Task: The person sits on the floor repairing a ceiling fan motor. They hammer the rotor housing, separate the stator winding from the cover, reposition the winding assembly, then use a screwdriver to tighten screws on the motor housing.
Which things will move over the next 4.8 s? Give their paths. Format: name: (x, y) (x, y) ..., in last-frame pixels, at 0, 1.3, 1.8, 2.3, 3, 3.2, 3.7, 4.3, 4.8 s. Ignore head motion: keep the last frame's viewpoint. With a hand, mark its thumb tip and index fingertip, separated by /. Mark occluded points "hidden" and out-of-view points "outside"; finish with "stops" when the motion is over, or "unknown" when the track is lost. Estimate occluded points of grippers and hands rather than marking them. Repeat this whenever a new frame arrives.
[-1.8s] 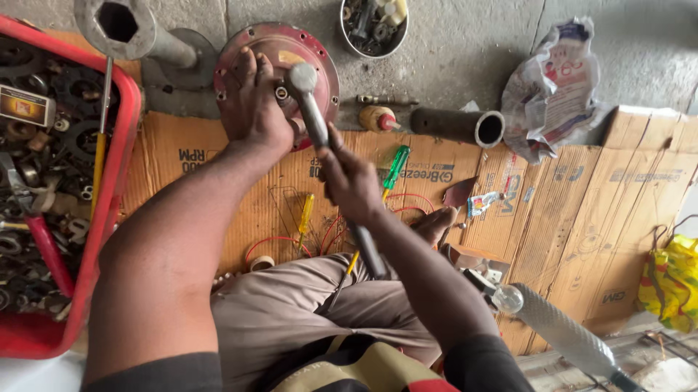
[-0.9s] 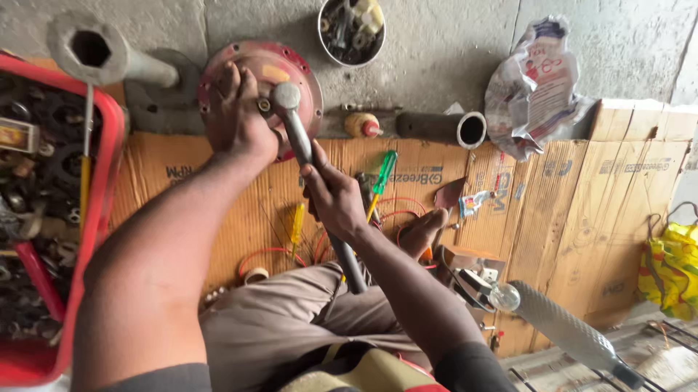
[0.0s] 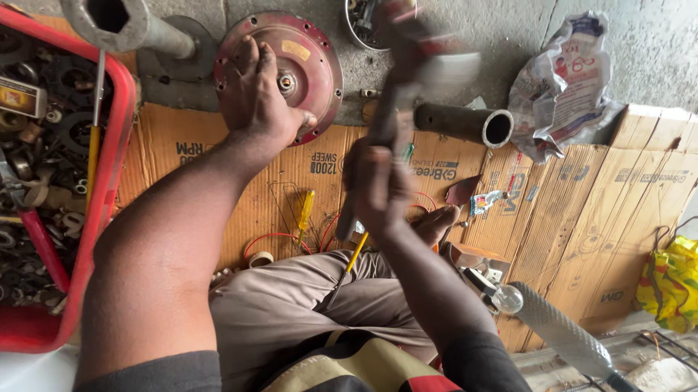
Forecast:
round maroon fan motor housing: (279, 78) (270, 80) (274, 83) (275, 83) (275, 83) (277, 83) (296, 118) (266, 155) (266, 156)
metal hammer: (387, 120) (374, 163) (399, 99) (427, 114) (368, 211) (360, 228) (366, 257) stops
left hand: (308, 124)/(259, 49) (293, 124)/(256, 21) (311, 130)/(258, 51) (310, 129)/(261, 47) (262, 72)/(221, 40) (277, 69)/(214, 44) (300, 140)/(260, 94) (266, 174)/(231, 143) (264, 173)/(231, 141)
right hand: (351, 143)/(358, 108) (366, 151)/(370, 119) (388, 147)/(403, 98) (379, 145)/(371, 125) (360, 221)/(373, 200) (363, 239)/(373, 227) (333, 184)/(342, 171) (303, 180)/(289, 198) (289, 198)/(299, 191)

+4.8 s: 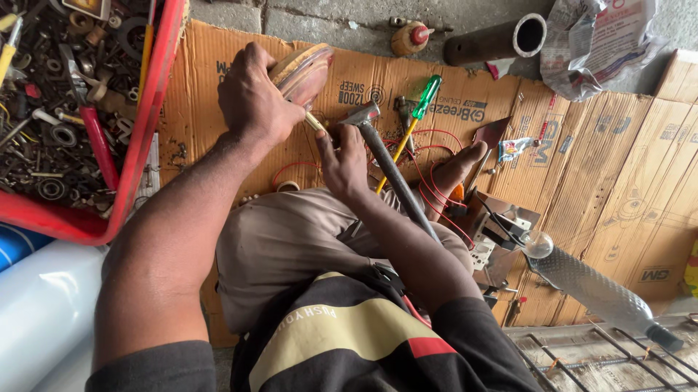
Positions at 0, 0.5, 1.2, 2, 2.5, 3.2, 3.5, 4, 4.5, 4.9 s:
round maroon fan motor housing: (300, 79) (295, 79) (294, 76) (264, 99) (281, 111) (281, 111) (281, 111) (285, 112) stops
small yellow-handled screwdriver: (331, 158) (331, 158) (331, 158) (331, 158) (331, 158) (331, 158) (331, 158) (331, 158) (339, 159) (345, 160)
left hand: (296, 105)/(268, 64) (297, 106)/(264, 65) (294, 104)/(261, 67) (273, 98)/(246, 85) (271, 134)/(253, 134) (217, 169)/(217, 166) (315, 189)/(316, 180) (293, 139)/(258, 85) (317, 128)/(247, 80) (315, 132)/(259, 76)
right hand: (319, 125)/(328, 124) (332, 110)/(316, 128) (327, 117)/(312, 139) (348, 164)/(353, 166) (420, 149)/(420, 150) (400, 168)/(396, 169) (333, 185)/(321, 180) (336, 160)/(332, 158) (354, 144)/(354, 142) (327, 148)/(339, 137)

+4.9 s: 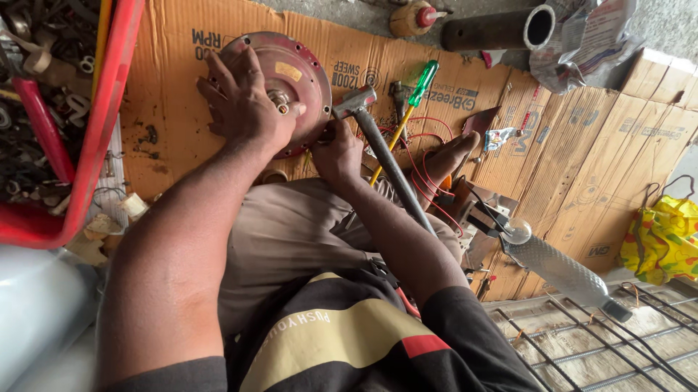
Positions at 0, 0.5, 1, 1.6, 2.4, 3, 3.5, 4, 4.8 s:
small yellow-handled screwdriver: (331, 147) (341, 145) (353, 122) (344, 116) (390, 78) (332, 137) (349, 101) (332, 105) (339, 106)
left hand: (300, 114)/(237, 48) (297, 109)/(242, 45) (302, 114)/(244, 43) (308, 104)/(240, 47) (303, 97)/(237, 51) (308, 100)/(242, 49) stops
right hand: (312, 132)/(325, 120) (325, 154)/(328, 143) (343, 124)/(351, 115) (328, 114)/(335, 111) (351, 80)/(355, 94) (332, 137)/(334, 132) (331, 104)/(331, 101) (326, 103)/(337, 107) (325, 102)/(339, 96)

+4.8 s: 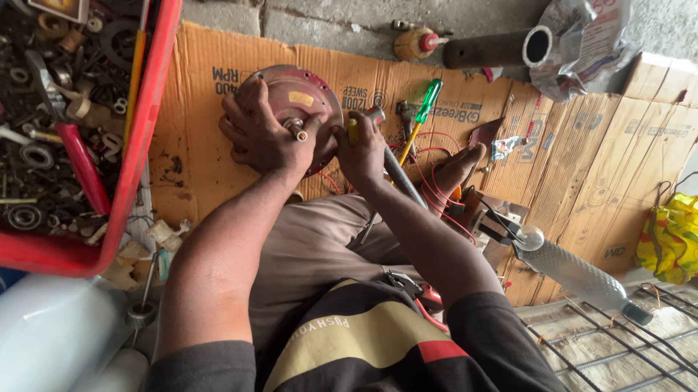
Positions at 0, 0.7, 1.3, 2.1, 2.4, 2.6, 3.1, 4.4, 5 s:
small yellow-handled screwdriver: (351, 130) (347, 131) (343, 131) (344, 128) (365, 125) (355, 127) (348, 128) (347, 126) (352, 128)
right hand: (335, 124)/(348, 117) (342, 129)/(342, 122) (340, 131)/(346, 131) (340, 129)/(343, 128) (351, 126)/(349, 118) (346, 128)/(347, 120) (341, 127)/(350, 132) (335, 122)/(350, 131) (338, 129)/(346, 122)

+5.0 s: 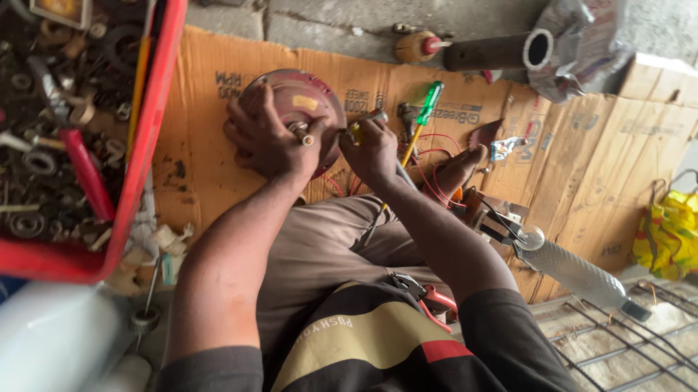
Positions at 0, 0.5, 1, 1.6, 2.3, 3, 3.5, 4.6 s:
small yellow-handled screwdriver: (353, 131) (363, 120) (348, 130) (347, 122) stops
left hand: (325, 124)/(262, 82) (236, 162)/(212, 150) (182, 170)/(174, 159) (255, 171)/(252, 167) (265, 164)/(258, 165) (259, 163)/(261, 153) (270, 165)/(260, 163) (265, 166)/(254, 158)
right hand: (339, 131)/(347, 124) (350, 122)/(359, 121) (332, 128)/(341, 128) (331, 119)/(339, 112) stops

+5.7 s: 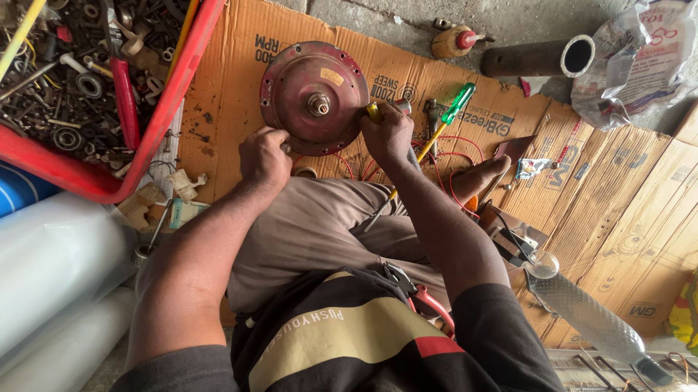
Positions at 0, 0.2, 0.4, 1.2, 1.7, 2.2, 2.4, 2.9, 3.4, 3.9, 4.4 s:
small yellow-handled screwdriver: (372, 110) (372, 110) (372, 110) (372, 111) (373, 111) (374, 120) (373, 122) (357, 164) (352, 171) (376, 172) (413, 166)
left hand: (283, 143)/(285, 135) (289, 146)/(281, 139) (284, 144)/(284, 136) (291, 147)/(282, 143) (292, 139)/(282, 147) (289, 141)/(284, 141) (284, 131)/(278, 132) (206, 93)/(201, 99) (323, 177)/(322, 160) (340, 166)/(325, 151) (343, 137)/(287, 82)
right hand: (361, 109)/(369, 107) (360, 109)/(368, 107) (360, 109)/(368, 107) (361, 110)/(369, 109) (362, 110)/(366, 104) (362, 113)/(373, 112) (362, 116)/(371, 117) (348, 174)/(355, 167) (336, 180)/(330, 168) (349, 181)/(348, 171) (389, 164)/(386, 155)

